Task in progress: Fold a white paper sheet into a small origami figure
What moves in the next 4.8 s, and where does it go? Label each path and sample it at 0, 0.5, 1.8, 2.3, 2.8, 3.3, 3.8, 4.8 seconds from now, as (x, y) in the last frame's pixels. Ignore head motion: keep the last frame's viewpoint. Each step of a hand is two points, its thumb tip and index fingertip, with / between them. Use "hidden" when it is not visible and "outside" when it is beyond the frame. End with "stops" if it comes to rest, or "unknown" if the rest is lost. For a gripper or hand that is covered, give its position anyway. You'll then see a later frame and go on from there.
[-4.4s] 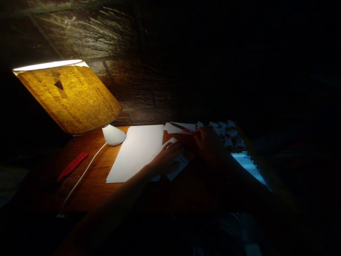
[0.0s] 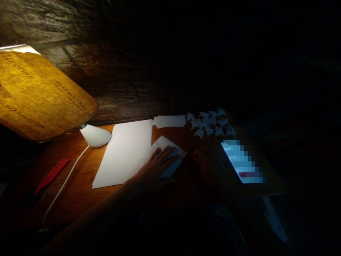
white paper sheet: (166, 158) (166, 158) (166, 159) (164, 159) (167, 162) (169, 163) (173, 162) (173, 163)
left hand: (174, 181)/(179, 157) (174, 180)/(179, 156) (171, 169)/(177, 155) (170, 162)/(176, 146) (177, 141)/(179, 142) (176, 143)/(179, 144) (174, 162)/(180, 150) (174, 168)/(180, 150)

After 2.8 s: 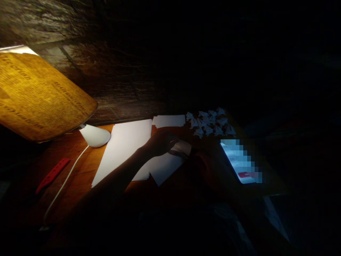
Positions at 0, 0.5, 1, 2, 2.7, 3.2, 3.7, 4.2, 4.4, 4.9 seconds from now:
red-handled knife: (189, 157) (191, 154) (195, 155) (193, 154) (201, 154) (194, 152) (193, 150) (196, 149) (190, 147) (197, 146)
white paper sheet: (166, 162) (168, 163) (172, 162) stops
left hand: (176, 141)/(178, 141) (175, 143)/(178, 144) (173, 161)/(179, 150) (172, 168)/(179, 149) (172, 168)/(178, 151) (172, 168)/(178, 151) (172, 168)/(179, 152) (172, 169)/(179, 153) (173, 169)/(179, 153) (176, 163)/(176, 147)
right hand: (196, 160)/(193, 158) (194, 163)/(192, 162) (198, 160)/(197, 159) (198, 157)/(197, 157) (207, 157)/(204, 156) (198, 153)/(195, 153) (198, 153)/(195, 152) (197, 148)/(196, 148) (195, 148)/(193, 148) (205, 150)/(203, 150)

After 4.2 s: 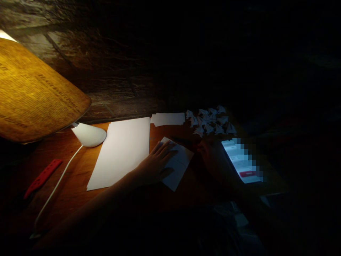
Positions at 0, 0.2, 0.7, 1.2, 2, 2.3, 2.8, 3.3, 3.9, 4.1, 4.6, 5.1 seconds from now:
red-handled knife: (196, 148) (190, 146) (197, 145) (193, 146) (186, 148) (185, 152) (187, 147) (193, 135) (205, 135) (199, 134) (171, 118) (171, 117)
white paper sheet: (173, 163) (172, 164) (173, 163) (172, 164) (165, 169) (164, 170) (165, 169) (163, 168) (163, 168) (163, 168) (163, 168) (167, 171)
narrow white paper strip: hidden hidden hidden (175, 139) (181, 156) (180, 156) (178, 156) (171, 139) (172, 119) (171, 119) (165, 119) (165, 119)
left hand: (172, 169)/(179, 153) (172, 169)/(179, 153) (176, 163)/(176, 146) (171, 142)/(171, 144) (167, 168)/(175, 155) (168, 168)/(174, 152) (168, 168)/(174, 153) (163, 140)/(163, 143) (167, 125)/(171, 123) (162, 124)/(164, 122) (168, 159)/(160, 149) (166, 158)/(165, 146)
right hand: (198, 147)/(196, 148) (195, 147)/(194, 147) (206, 149)/(204, 150) unknown

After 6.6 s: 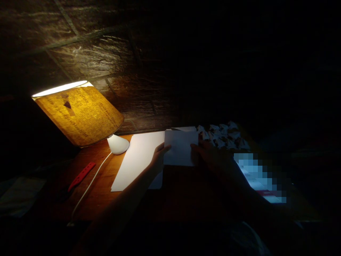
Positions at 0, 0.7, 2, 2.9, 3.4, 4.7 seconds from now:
white paper sheet: (181, 148) (183, 144) (181, 147) (179, 145) (186, 159) (189, 161)
left hand: (173, 146)/(172, 145) (169, 145)/(170, 134) (174, 147)/(172, 143) (178, 150)/(177, 147) (184, 156)/(182, 155) (184, 157)/(177, 163)
right hand: (191, 145)/(191, 145) (191, 145)/(192, 141) (195, 142)/(198, 146) (184, 150)/(185, 140) (185, 148)/(184, 147) (186, 149)/(186, 148)

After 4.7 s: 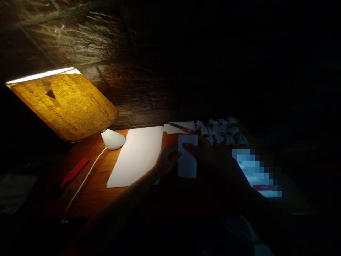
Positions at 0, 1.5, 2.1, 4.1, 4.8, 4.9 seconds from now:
white paper sheet: (188, 156) (186, 159) (184, 158) (178, 150) (173, 145) (173, 145)
left hand: (182, 152)/(175, 159) (186, 156)/(181, 164) (185, 155)/(181, 162) (177, 146)/(175, 151) (172, 142)/(171, 148) (172, 142)/(171, 149)

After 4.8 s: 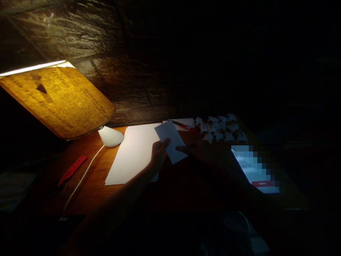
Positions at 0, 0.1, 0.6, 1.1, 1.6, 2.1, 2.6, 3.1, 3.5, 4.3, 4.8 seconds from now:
white paper sheet: (172, 142) (172, 142) (169, 141) (167, 140) (167, 139) (167, 139) (173, 143) (178, 149) (177, 150) (179, 151) (180, 151)
left hand: (171, 139)/(170, 145) (170, 139)/(170, 146) (169, 138)/(167, 146) (168, 137)/(166, 145) (167, 137)/(165, 145) (167, 137)/(166, 145) (173, 140)/(171, 149) (178, 151)/(182, 140) (178, 155)/(183, 148) stops
right hand: (176, 148)/(180, 154) (176, 148)/(180, 154) (176, 146)/(183, 155) (176, 146)/(184, 156) (175, 147)/(185, 156) (177, 145)/(183, 153) (183, 141)/(183, 142) (187, 144)/(185, 145) (186, 148)/(184, 144) (187, 150)/(185, 147) (187, 151)/(185, 148)

